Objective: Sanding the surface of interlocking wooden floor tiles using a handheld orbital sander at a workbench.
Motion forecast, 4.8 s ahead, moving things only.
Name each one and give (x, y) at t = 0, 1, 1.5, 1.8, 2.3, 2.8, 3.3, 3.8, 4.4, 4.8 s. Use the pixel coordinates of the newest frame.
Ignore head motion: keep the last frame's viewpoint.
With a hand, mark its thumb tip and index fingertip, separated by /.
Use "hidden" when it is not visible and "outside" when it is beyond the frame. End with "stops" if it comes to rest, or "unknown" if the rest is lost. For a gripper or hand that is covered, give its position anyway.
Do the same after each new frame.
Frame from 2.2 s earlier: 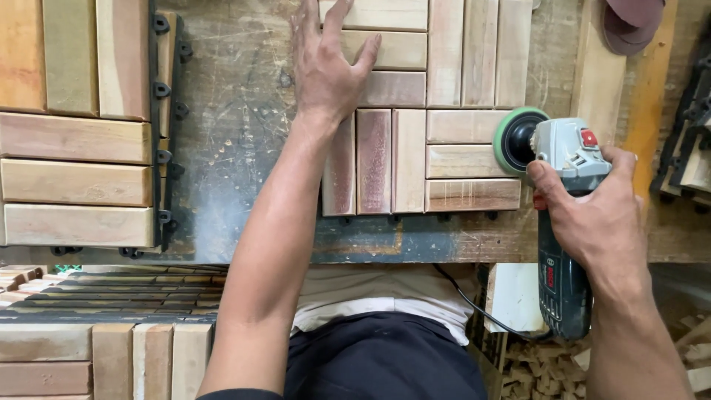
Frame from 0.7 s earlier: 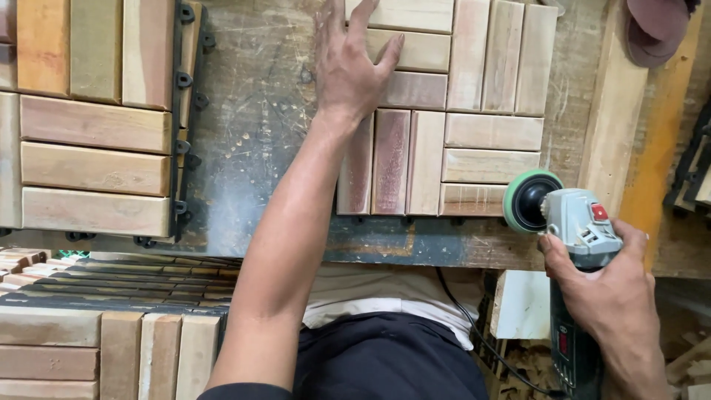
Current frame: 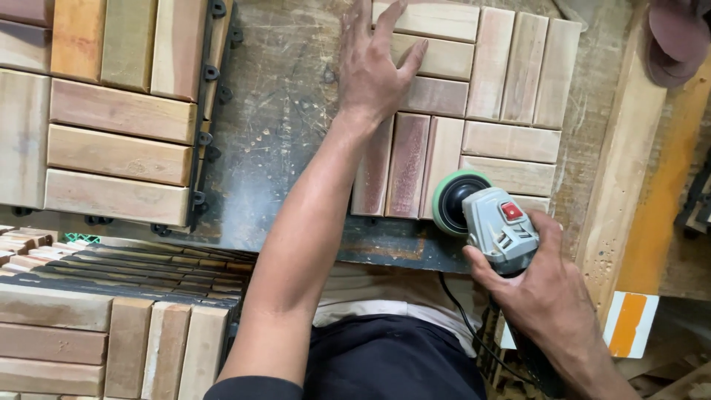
grey and dark green sander with green pad: (502, 239) (512, 159) (500, 208) (485, 238) (495, 201) (515, 146) (501, 197) (493, 148) (504, 91) (477, 43)
left hand: (424, 42)/(403, 3) (410, 31)/(404, 1) (410, 32)/outside (409, 32)/(403, 1) (411, 33)/(403, 3) (391, 29)/(396, 1) (393, 43)/(388, 8) (363, 103)/(355, 65) (371, 109)/(358, 72) (366, 105)/(356, 68)
right hand: (472, 256)/(529, 215) (477, 163)/(538, 132) (468, 221)/(527, 181) (456, 259)/(508, 215) (462, 219)/(518, 177) (479, 150)/(545, 118) (470, 207)/(526, 170) (458, 158)/(522, 121) (469, 99)/(539, 71) (446, 57)/(525, 25)

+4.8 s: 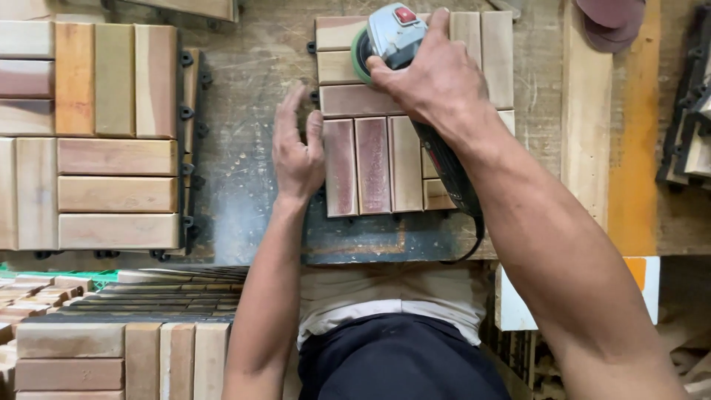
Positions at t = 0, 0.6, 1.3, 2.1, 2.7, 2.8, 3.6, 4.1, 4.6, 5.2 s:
grey and dark green sander with green pad: (398, 44) (386, 69) (419, 201) (417, 95) (402, 187) (402, 192) (413, 126) (399, 115) (407, 142) (435, 106)
left hand: (316, 115)/(303, 85) (302, 110)/(296, 84) (302, 113)/(310, 85) (297, 120)/(305, 81) (298, 121)/(304, 82) (296, 121)/(305, 81) (274, 119)/(274, 107) (307, 134)/(300, 112) (305, 128)/(295, 106) (343, 189)/(339, 195)
right hand: (372, 61)/(438, 21) (366, 91)/(417, 44) (397, 226)/(438, 175) (384, 111)/(440, 70) (378, 213)/(420, 157) (379, 219)/(419, 160) (381, 146)/(434, 100) (368, 135)/(425, 92) (379, 165)/(430, 114) (401, 122)/(464, 79)

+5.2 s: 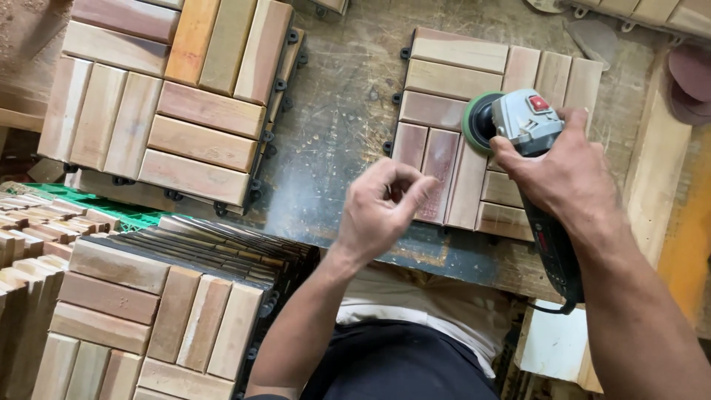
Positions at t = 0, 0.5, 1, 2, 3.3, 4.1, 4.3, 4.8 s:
grey and dark green sander with green pad: (529, 133) (485, 131) (525, 119) (473, 168) (459, 191) (486, 189) (504, 158) (447, 183)
right hand: (494, 140)/(561, 114) (453, 144)/(511, 114) (490, 134)/(534, 117) (446, 188)/(498, 144) (437, 210)/(489, 166) (460, 201)/(512, 164) (473, 174)/(533, 139) (424, 204)/(475, 155)

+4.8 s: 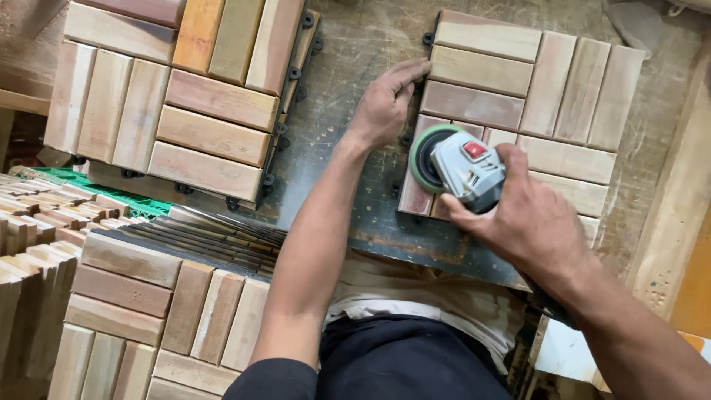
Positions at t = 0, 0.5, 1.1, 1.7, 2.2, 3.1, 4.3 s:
grey and dark green sander with green pad: (471, 181) (478, 187) (471, 192) (491, 131) (482, 182) (478, 168) (488, 161)
left hand: (410, 84)/(431, 64) (414, 85)/(430, 65) (415, 69)/(428, 66) (405, 66)/(428, 56) (413, 68)/(424, 60) (411, 68)/(424, 63) (404, 66)/(429, 65)
right hand: (446, 203)/(502, 151) (454, 211)/(507, 161) (447, 219)/(499, 166) (463, 152)/(523, 109) (457, 205)/(510, 154) (454, 193)/(507, 137) (462, 188)/(515, 137)

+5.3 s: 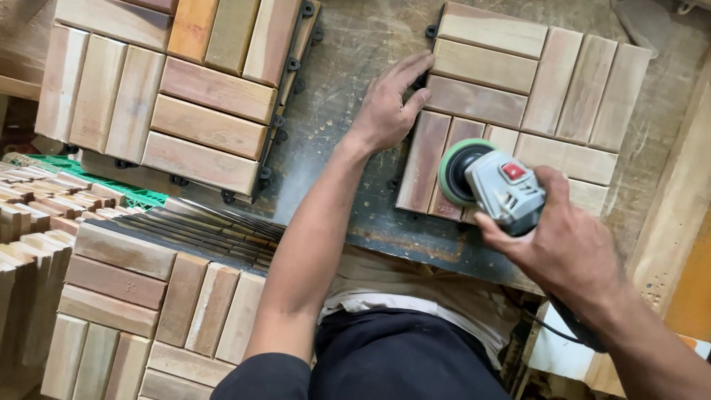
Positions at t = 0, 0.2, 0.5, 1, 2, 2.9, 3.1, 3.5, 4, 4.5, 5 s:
grey and dark green sander with green pad: (507, 202) (507, 207) (570, 137) (557, 211) (519, 104) (622, 84) (680, 89) (603, 61) (496, 42) (691, 63) (607, 21)
left hand: (425, 91)/(432, 56) (427, 93)/(431, 58) (432, 93)/(432, 57) (435, 94)/(432, 57) (446, 171)/(412, 125) (448, 172)/(432, 128) (447, 176)/(433, 128) (451, 171)/(439, 134) (454, 174)/(441, 136) (456, 174)/(440, 128) (496, 129)/(456, 74)
right hand: (481, 224)/(534, 176) (483, 229)/(536, 179) (530, 154)/(596, 118) (526, 225)/(588, 190) (482, 109)/(554, 84) (582, 83)/(657, 73) (647, 69)/outside (564, 57)/(634, 44) (467, 50)/(530, 25) (657, 51)/outside (571, 22)/(642, 8)

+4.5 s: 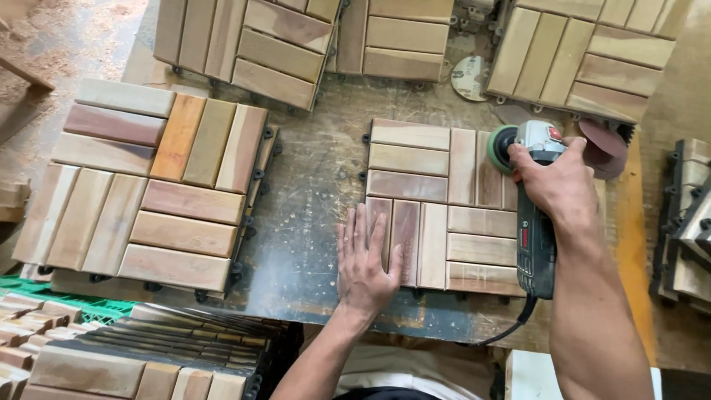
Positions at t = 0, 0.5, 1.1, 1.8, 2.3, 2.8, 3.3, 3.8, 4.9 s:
grey and dark green sander with green pad: (539, 152) (476, 131) (463, 128) (540, 159) (427, 158) (519, 170) (535, 183) (434, 174) (474, 200)
left hand: (401, 246)/(380, 212) (426, 207)/(387, 169) (419, 195)/(383, 162) (424, 168)/(388, 137) (369, 152)/(354, 136) (380, 152)/(373, 140) (384, 152)/(378, 141) (376, 154)/(375, 143) (357, 157)/(369, 144)
right hand: (514, 147)/(560, 148) (452, 135)/(497, 121) (445, 130)/(487, 117) (517, 159)/(564, 152) (408, 163)/(449, 143) (497, 174)/(545, 162) (508, 186)/(557, 176) (418, 182)/(457, 162) (451, 205)/(497, 187)

